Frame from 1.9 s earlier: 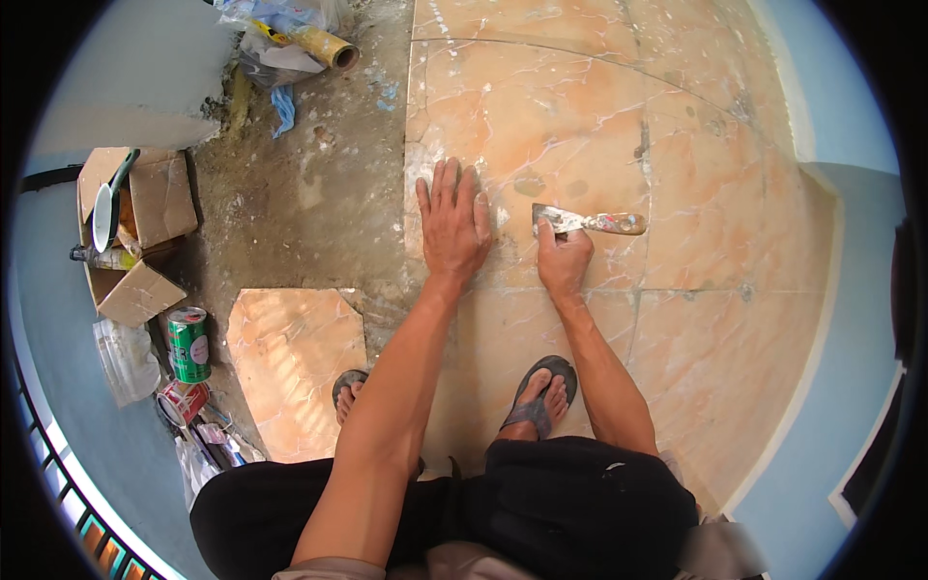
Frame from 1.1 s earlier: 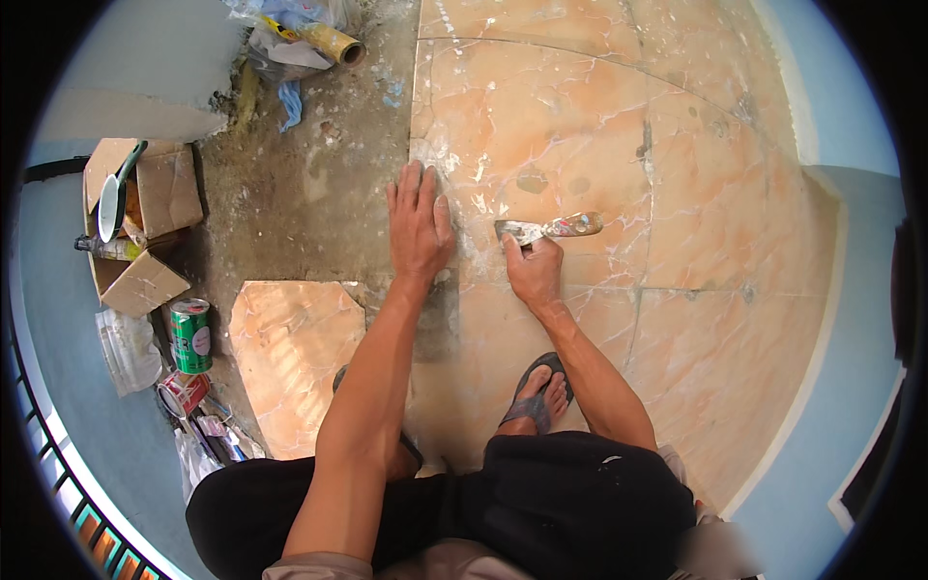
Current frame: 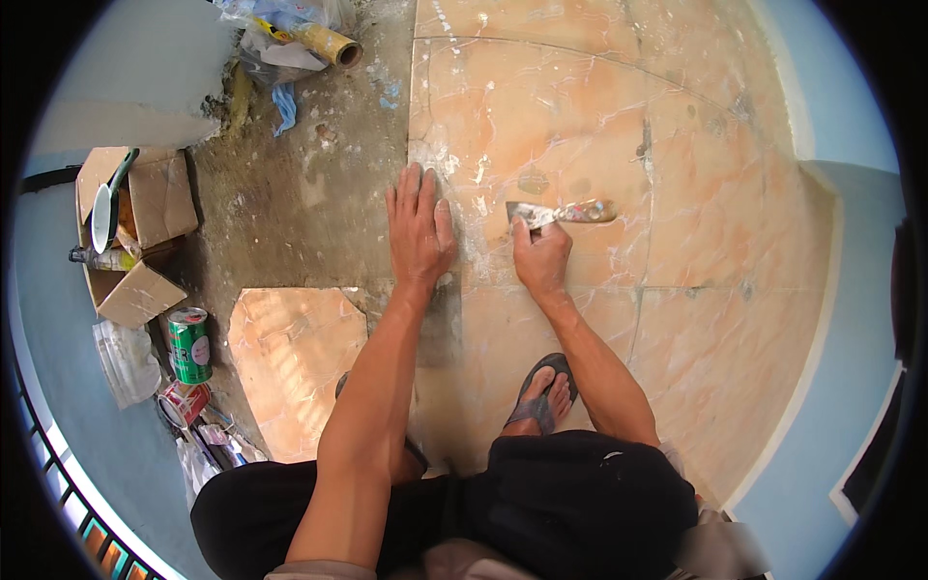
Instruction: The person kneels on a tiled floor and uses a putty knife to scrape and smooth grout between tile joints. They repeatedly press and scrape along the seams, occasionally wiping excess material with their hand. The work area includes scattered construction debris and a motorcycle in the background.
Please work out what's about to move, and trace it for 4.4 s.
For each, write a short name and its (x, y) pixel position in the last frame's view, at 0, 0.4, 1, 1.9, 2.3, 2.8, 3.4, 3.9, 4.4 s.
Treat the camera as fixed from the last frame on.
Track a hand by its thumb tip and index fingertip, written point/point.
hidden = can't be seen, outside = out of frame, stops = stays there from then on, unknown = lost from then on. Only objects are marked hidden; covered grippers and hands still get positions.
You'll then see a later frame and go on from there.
paint-stained putty knife: (560, 215) (569, 184) (530, 213) (555, 213) (627, 218) (611, 243) (551, 212) (536, 192) (550, 164)
right hand: (512, 218)/(517, 220) (514, 202)/(520, 203) (496, 216)/(500, 221) (500, 238)/(503, 236) (576, 217)/(576, 218) (560, 242)/(558, 246) (520, 226)/(522, 224) (515, 203)/(519, 200) (515, 179)/(519, 174)

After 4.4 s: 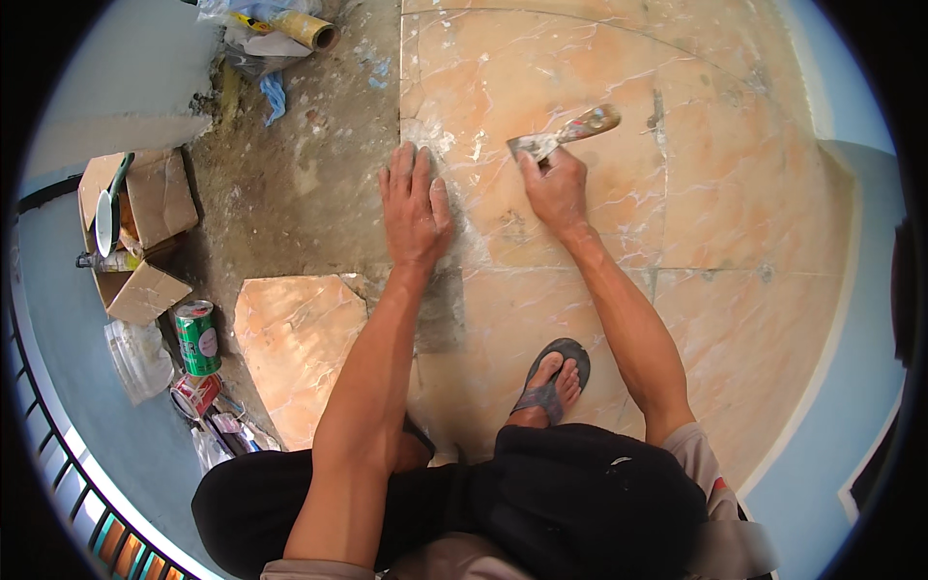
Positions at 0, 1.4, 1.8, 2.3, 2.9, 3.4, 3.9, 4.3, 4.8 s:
paint-stained putty knife: (560, 136) (531, 157) (539, 144) (559, 117) (572, 99) (530, 106) (540, 139) (564, 120) (493, 157)
right hand: (522, 152)/(527, 148) (489, 170)/(494, 168) (497, 158)/(503, 157) (508, 137)/(513, 137) (523, 118)/(529, 122) (491, 128)/(498, 130) (508, 160)/(511, 157) (514, 149)/(518, 151) (470, 180)/(478, 179)

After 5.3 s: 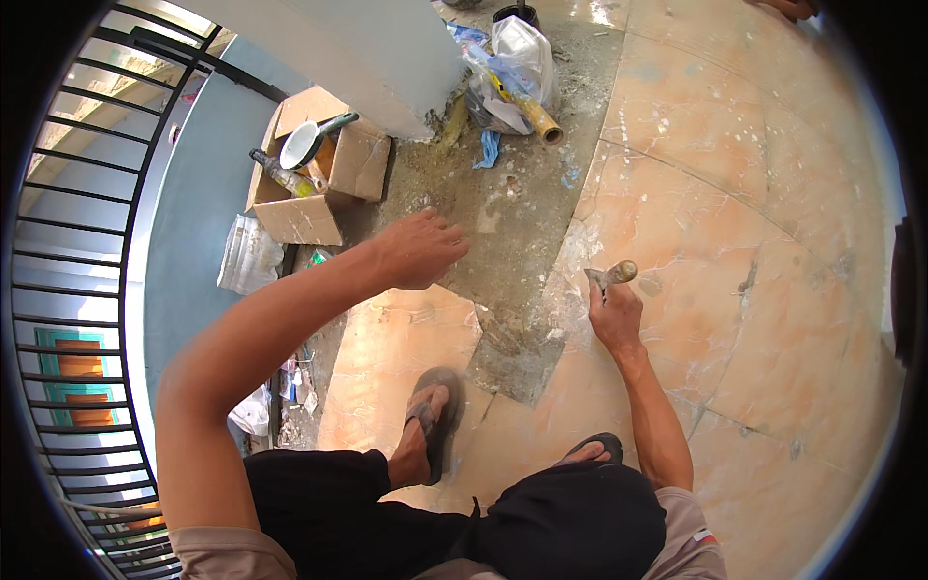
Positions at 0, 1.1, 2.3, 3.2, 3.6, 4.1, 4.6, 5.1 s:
paint-stained putty knife: (610, 275) (629, 298) (621, 358) (606, 325) (607, 314) (610, 307) (610, 325) (596, 315)
left hand: (439, 267)/(457, 246) (578, 291)/(571, 306) (538, 318)/(551, 285) unknown
right hand: (592, 284)/(596, 281) (568, 330)/(577, 355) (600, 342)/(612, 323) (585, 311)/(593, 292) (590, 305)/(593, 282) (590, 295)/(594, 274) (588, 315)/(593, 293) (576, 299)/(582, 281)

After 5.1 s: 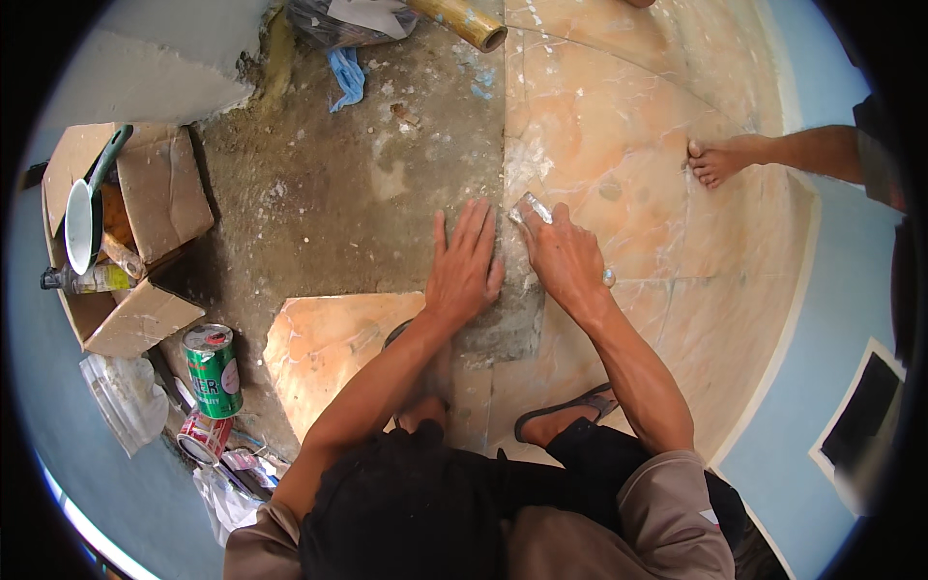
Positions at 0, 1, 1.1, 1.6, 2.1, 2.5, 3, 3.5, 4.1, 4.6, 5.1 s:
paint-stained putty knife: (563, 239) (536, 233) (532, 247) (538, 250) (532, 262) (534, 261) (538, 245) (535, 258) (534, 237) (538, 256) (536, 226)
left hand: (495, 260)/(489, 209) (514, 258)/(508, 200) (509, 267)/(509, 208) (503, 240)/(513, 199) (502, 252)/(518, 220) (502, 272)/(517, 218) (504, 261)/(521, 202) (504, 270)/(522, 213) (500, 249)/(517, 193) (504, 271)/(520, 212) (504, 240)/(511, 178)
right hand: (532, 228)/(526, 202) (522, 212)/(521, 194) (523, 225)/(522, 211) (524, 221)/(518, 200) (527, 228)/(525, 230) (527, 225)/(522, 238) (529, 210)/(525, 221) (526, 223)/(522, 234) (527, 207)/(520, 216) (527, 217)/(521, 226) (522, 194)/(515, 203)

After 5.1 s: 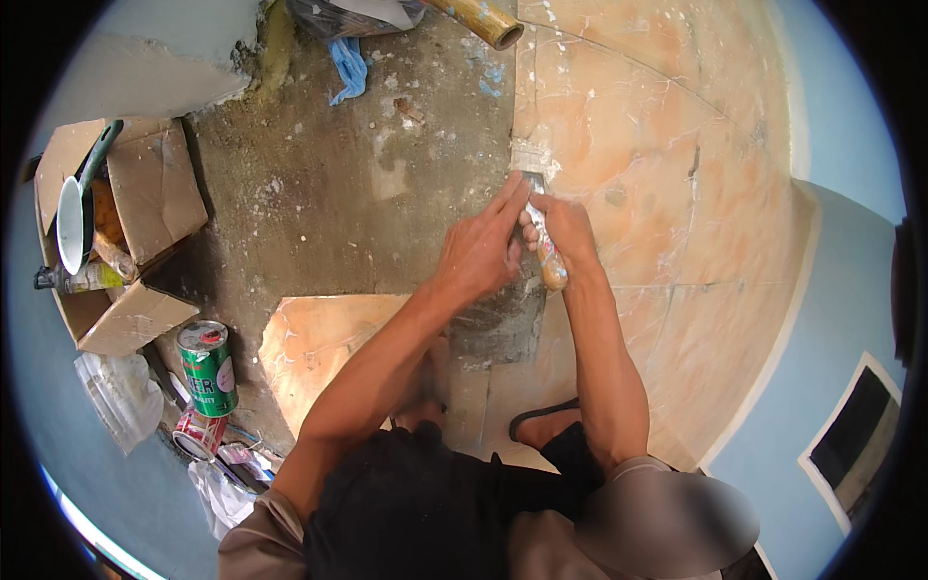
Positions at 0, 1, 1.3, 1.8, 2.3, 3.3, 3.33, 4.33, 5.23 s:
paint-stained putty knife: (542, 231) (544, 254) (547, 255) (560, 233) (551, 255) (543, 253) (541, 253) (538, 247) (555, 222)
left hand: (509, 244)/(520, 181) (514, 263)/(531, 214) (518, 259)/(535, 214) (529, 237)/(545, 189) (520, 263)/(536, 214) (513, 271)/(519, 214) (513, 269)/(517, 212) (510, 272)/(511, 206) (524, 260)/(522, 188)
right hand: (529, 197)/(521, 206) (537, 215)/(531, 221) (538, 216)/(534, 225) (547, 201)/(540, 207) (541, 215)/(534, 222) (528, 216)/(522, 231) (527, 211)/(520, 226) (522, 202)/(516, 213) (536, 188)/(531, 198)

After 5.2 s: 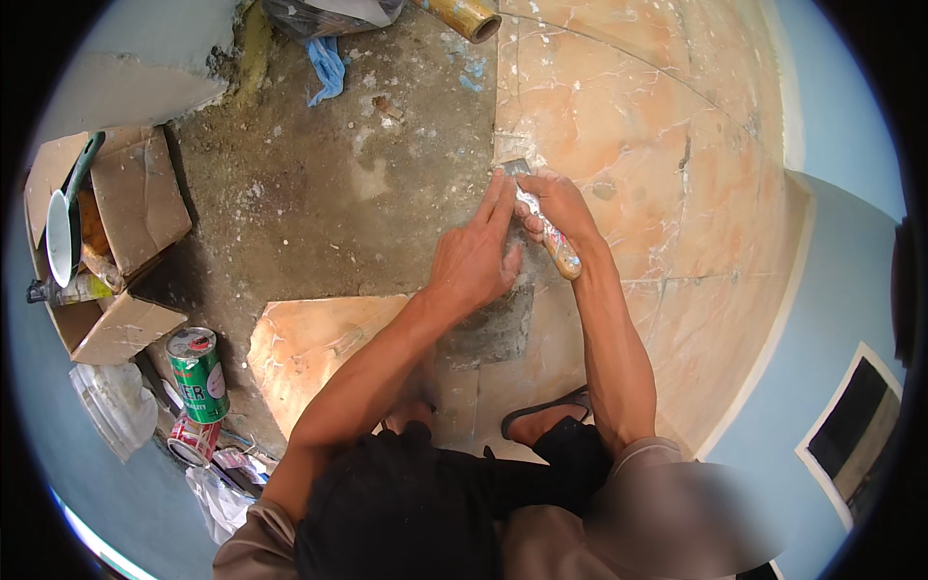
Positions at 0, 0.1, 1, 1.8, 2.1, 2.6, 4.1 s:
paint-stained putty knife: (541, 217) (542, 230) (544, 202) (541, 214) (537, 207) (511, 208) (597, 161)
left hand: (510, 257)/(506, 184) (510, 264)/(509, 191) (511, 245)/(505, 170) (506, 250)/(502, 176) (501, 245)/(497, 169) (482, 222)/(486, 159) (478, 231)/(481, 184)
right hand: (520, 183)/(515, 194) (522, 189)/(517, 202) (519, 172)/(515, 184) (518, 174)/(514, 188) (512, 173)/(508, 186) (499, 163)/(489, 170) (559, 162)/(578, 160)

